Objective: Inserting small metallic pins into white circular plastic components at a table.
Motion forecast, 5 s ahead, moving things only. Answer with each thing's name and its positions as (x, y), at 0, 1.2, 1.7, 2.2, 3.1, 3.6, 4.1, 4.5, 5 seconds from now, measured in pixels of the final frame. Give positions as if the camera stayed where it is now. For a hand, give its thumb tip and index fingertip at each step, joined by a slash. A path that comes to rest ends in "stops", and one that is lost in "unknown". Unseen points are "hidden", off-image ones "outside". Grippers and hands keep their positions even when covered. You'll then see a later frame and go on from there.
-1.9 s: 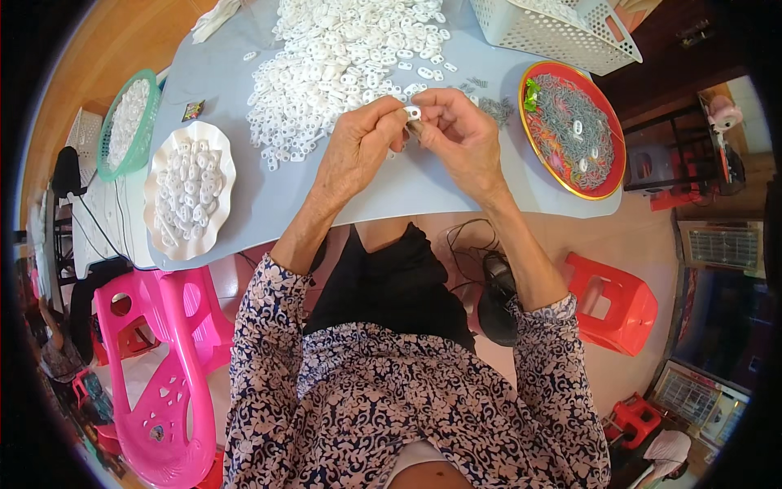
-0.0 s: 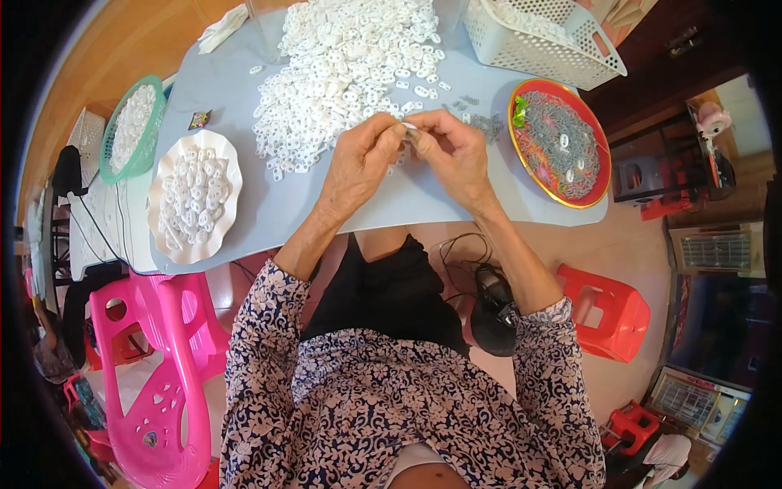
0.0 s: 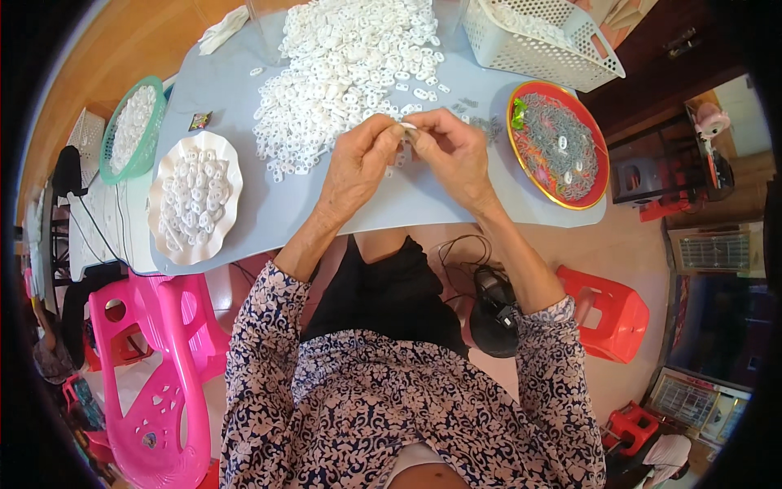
left hand: (395, 132)/(399, 147) (363, 112)/(377, 137) (365, 114)/(379, 140) (363, 112)/(378, 137) (361, 112)/(378, 138) (361, 113)/(378, 138) (368, 117)/(376, 119) (374, 118)/(384, 135) (371, 117)/(384, 126)
right hand: (414, 129)/(409, 121) (445, 106)/(446, 103) (440, 111)/(441, 111) (442, 106)/(439, 101) (448, 105)/(450, 103) (388, 98)/(387, 91) (390, 113)/(395, 114) (382, 104)/(382, 112) (386, 106)/(386, 114)

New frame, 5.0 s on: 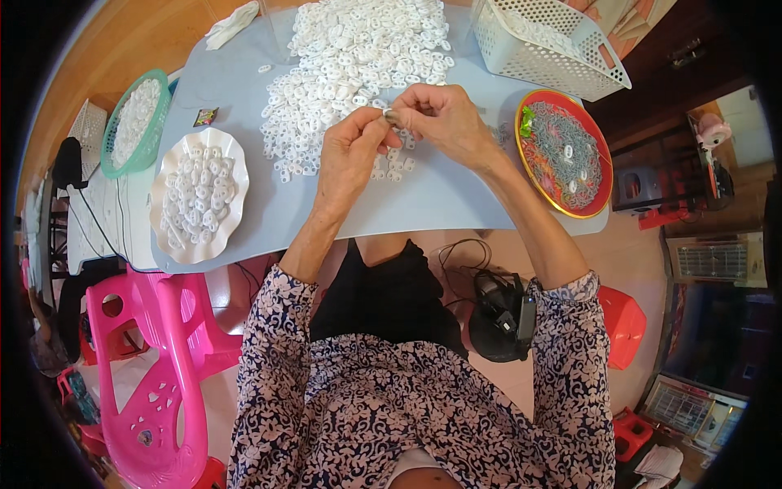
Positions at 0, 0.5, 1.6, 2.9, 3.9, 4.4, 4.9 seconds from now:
white oval plastic base: (387, 114) (384, 119) hidden (392, 118) (404, 123) (407, 129) (400, 123)
left hand: (382, 120)/(394, 130) (384, 127)/(390, 139) (389, 125)/(399, 135) (389, 126)/(398, 132) (402, 131)/(407, 137) (399, 134)/(405, 143) (395, 130)/(402, 136)
right hand: (398, 109)/(397, 118) (446, 104)/(447, 106) (449, 126)/(454, 126) (417, 124)/(410, 116) (419, 120)/(419, 104) stops

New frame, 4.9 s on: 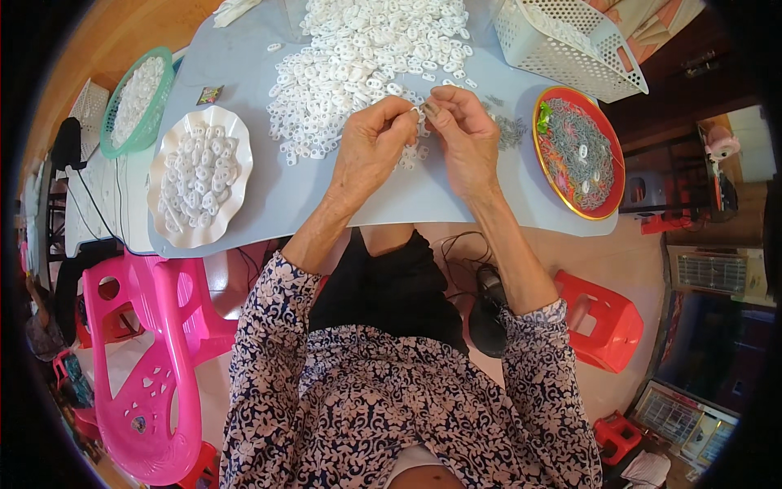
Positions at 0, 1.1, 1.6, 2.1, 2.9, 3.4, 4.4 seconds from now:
white oval plastic base: (417, 110) (419, 111) (421, 111) (435, 106) hidden hidden (443, 97)
left hand: (411, 116)/(417, 123) (416, 118)/(419, 121) (418, 119)/(422, 125) (411, 116)/(416, 115) (368, 91)/(373, 83) (386, 93)/(388, 86) (422, 98)/(423, 86)
right hand: (434, 109)/(433, 93) (432, 104)/(424, 105) (430, 107)/(424, 110) (441, 107)/(436, 106) (426, 152)/(426, 152) (428, 153)/(426, 151) (453, 99)/(446, 94)

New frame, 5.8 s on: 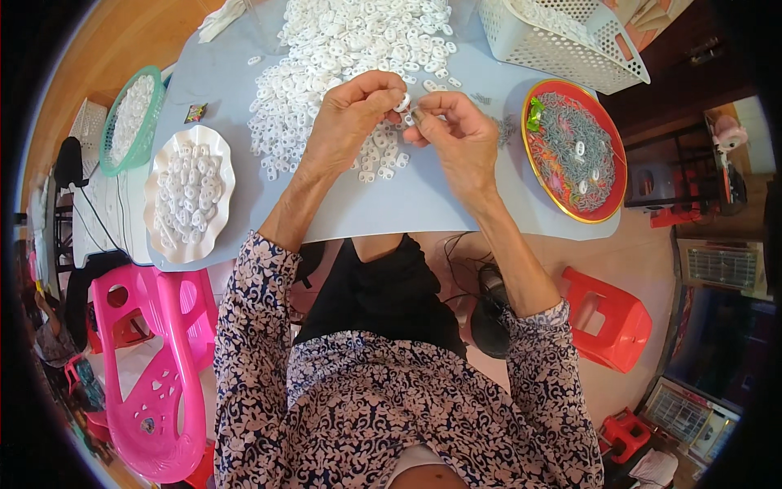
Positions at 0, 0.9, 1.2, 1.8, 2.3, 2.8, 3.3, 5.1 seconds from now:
white oval plastic cover: (402, 103) (410, 97) (410, 103) (414, 99) (412, 102) (412, 114) (415, 118) hidden
left hand: (395, 92)/(403, 89) (401, 96)/(408, 110) (403, 98)/(403, 114) (402, 97)/(406, 111) (400, 99)/(397, 119) (400, 105)/(393, 124) (402, 110)/(400, 130) (373, 76)/(391, 96)
right hand: (421, 113)/(418, 105) (423, 112)/(424, 102) (420, 114)/(420, 105) (423, 111)/(426, 101) (423, 111)/(424, 101) (407, 128)/(411, 103) (410, 128)/(416, 116) (448, 86)/(448, 81)

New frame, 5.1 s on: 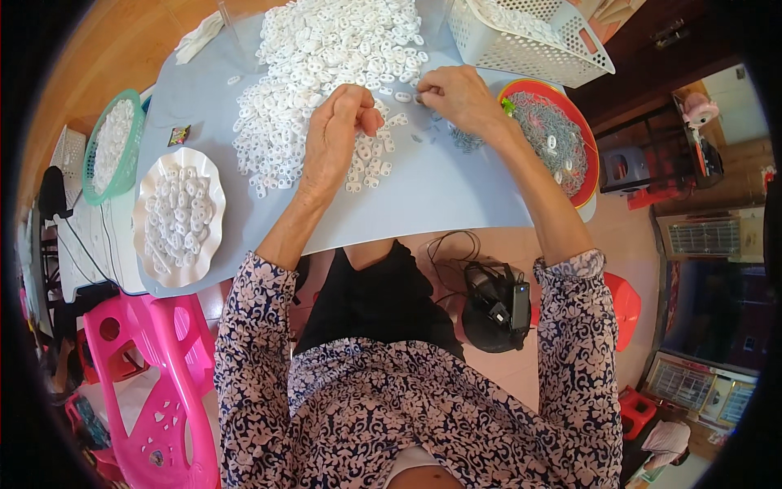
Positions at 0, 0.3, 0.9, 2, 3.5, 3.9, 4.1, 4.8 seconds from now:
left hand: (352, 90)/(370, 108) (366, 95)/(377, 116) (384, 112)/(387, 119) (375, 107)/(384, 116) (380, 112)/(387, 121) stops
right hand: (421, 94)/(422, 89) (421, 97)/(424, 93) (394, 99)/(389, 98) (436, 107)/(435, 105) (400, 105)/(396, 89) (403, 107)/(401, 91) (401, 108)/(400, 91) (399, 106)/(392, 109)

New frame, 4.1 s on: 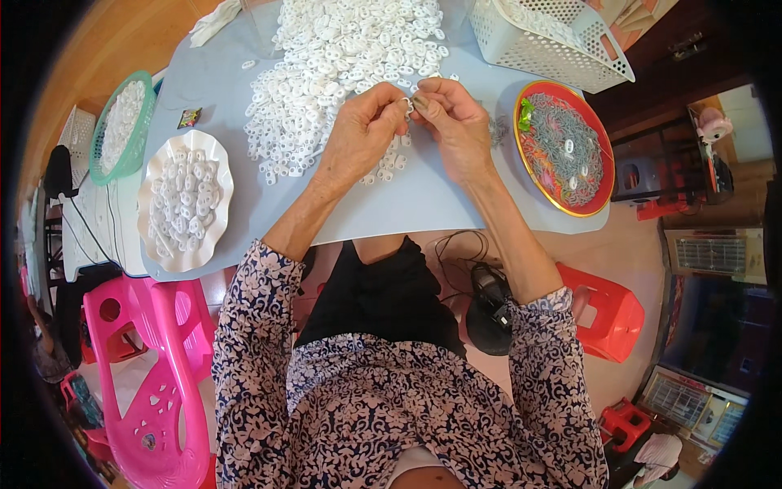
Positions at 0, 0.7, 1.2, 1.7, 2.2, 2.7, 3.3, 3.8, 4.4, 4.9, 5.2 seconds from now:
white oval plastic base: (408, 105) (407, 105) (405, 102) (408, 106) (406, 99) (417, 103) (409, 110) (405, 113) (395, 117) (390, 113) (390, 109)
white oval plastic cover: hidden hidden hidden hidden hidden hidden (389, 123) (390, 104) (392, 116) (388, 112) (389, 107)
left hand: (400, 104)/(406, 113) (400, 103)/(407, 116) (402, 106)/(410, 113) (404, 107)/(412, 117) (402, 104)/(413, 112) (372, 101)/(379, 92) (378, 130)/(381, 120) (382, 108)/(389, 111) (390, 119)/(399, 106) (382, 115)/(389, 105) (381, 114)/(387, 104)
right hand: (419, 101)/(419, 85) (417, 100)/(410, 102) (419, 101)/(413, 100) (422, 97)/(414, 106) (418, 101)/(411, 99) (426, 100)/(419, 97) (415, 109)/(407, 102) (415, 106)/(406, 92) (406, 112)/(398, 106) (404, 115)/(397, 104) (403, 119)/(397, 99)

